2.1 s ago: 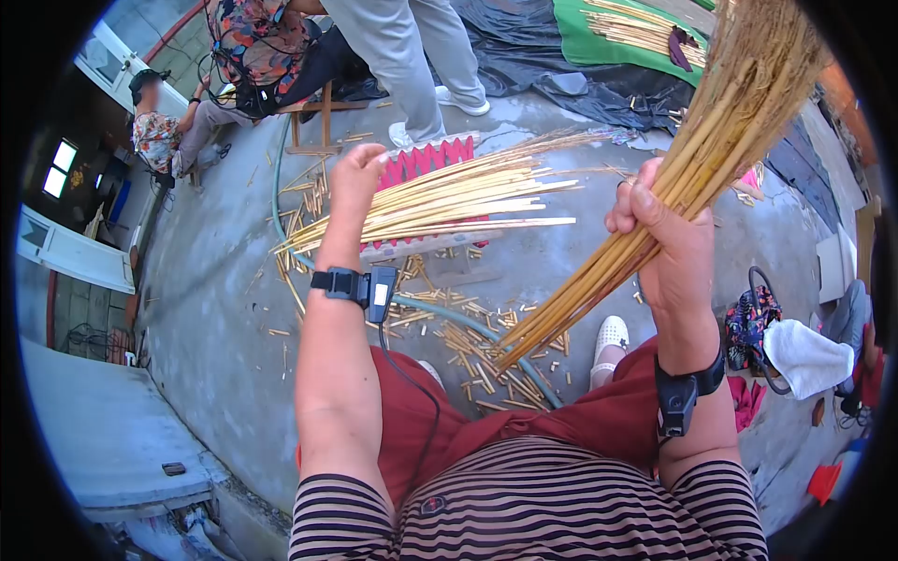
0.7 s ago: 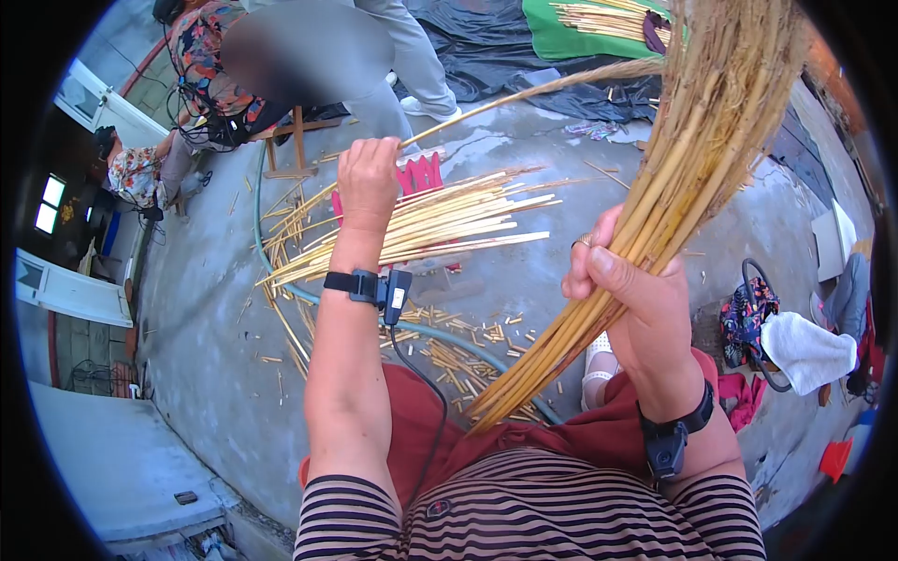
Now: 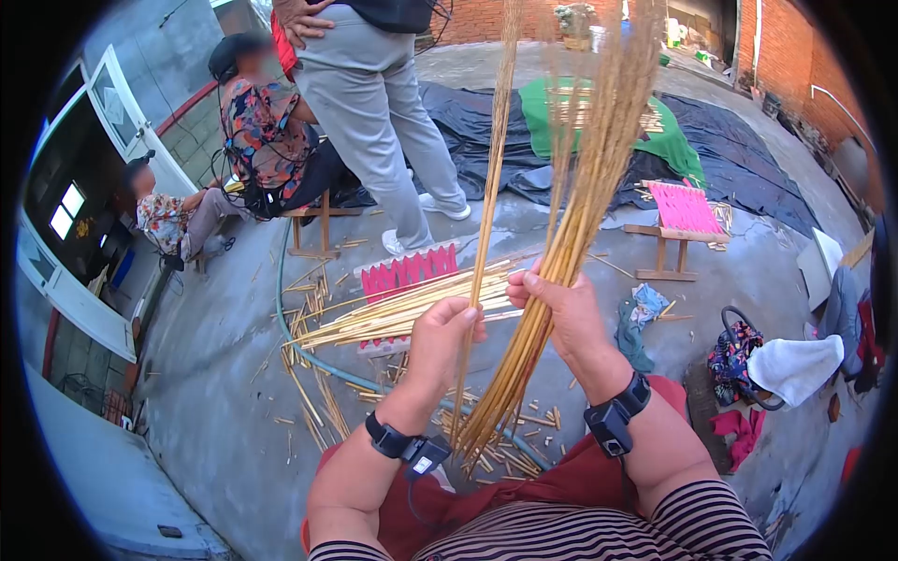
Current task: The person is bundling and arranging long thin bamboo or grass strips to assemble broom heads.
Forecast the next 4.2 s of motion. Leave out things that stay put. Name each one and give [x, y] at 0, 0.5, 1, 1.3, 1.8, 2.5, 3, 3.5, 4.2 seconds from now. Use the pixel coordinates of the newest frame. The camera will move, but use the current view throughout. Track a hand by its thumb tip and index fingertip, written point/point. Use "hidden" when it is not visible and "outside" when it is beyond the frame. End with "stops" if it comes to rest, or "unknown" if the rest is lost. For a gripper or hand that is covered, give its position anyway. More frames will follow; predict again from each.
bundle of tasseled broom stalks: [568, 250] [531, 231] [506, 246] [503, 247] [535, 232] [541, 241] [531, 236] [554, 259] [572, 269]
left hand: [474, 309]/[479, 308] [486, 331]/[484, 330] [464, 309]/[470, 310] [472, 313]/[477, 316] [518, 342]/[501, 301] [524, 363]/[516, 359] [535, 355]/[521, 313] [549, 282]/[551, 273] [579, 225]/[568, 225]
right hand: [528, 275]/[532, 269] [496, 273]/[499, 262] [473, 286]/[474, 280] [473, 288]/[472, 280] [486, 271]/[491, 267] [506, 276]/[509, 269] [505, 288]/[501, 274] [522, 348]/[502, 307] [550, 327]/[533, 286]

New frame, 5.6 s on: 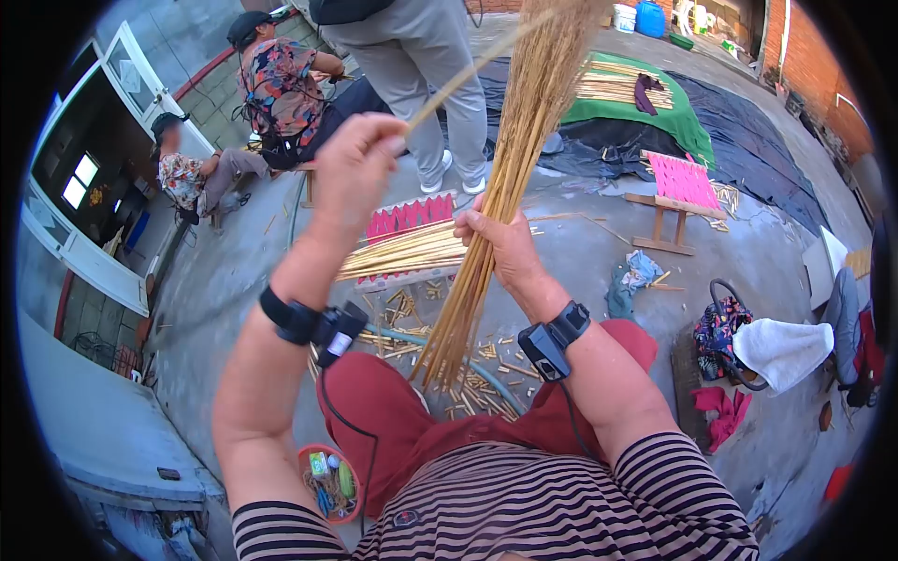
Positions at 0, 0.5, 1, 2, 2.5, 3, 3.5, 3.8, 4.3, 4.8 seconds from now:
bundle of tasseled broom stalks: [508, 189] [508, 182] [528, 165] [559, 167] [556, 183] [556, 175] [565, 167] [580, 182] [550, 180] [512, 185]
single tasseled broom stalk: hidden hidden hidden hidden hidden hidden [541, 91] [565, 151] hidden hidden
left hand: [400, 144]/[404, 134] [482, 193]/[480, 176] [485, 287]/[456, 217] [443, 267]/[446, 261] [472, 242]/[468, 237] [501, 194]/[499, 192] [525, 158]/[521, 152] [490, 182]/[492, 174] [520, 281]/[509, 242] [509, 271]/[510, 263]
right hand: [469, 212]/[473, 210] [466, 205]/[463, 196] [477, 199]/[480, 196] [514, 181]/[520, 177] [530, 179]/[532, 174] [507, 201]/[509, 195] [502, 201]/[506, 190] [547, 180]/[551, 172] [515, 187]/[526, 183] [493, 206]/[487, 178]

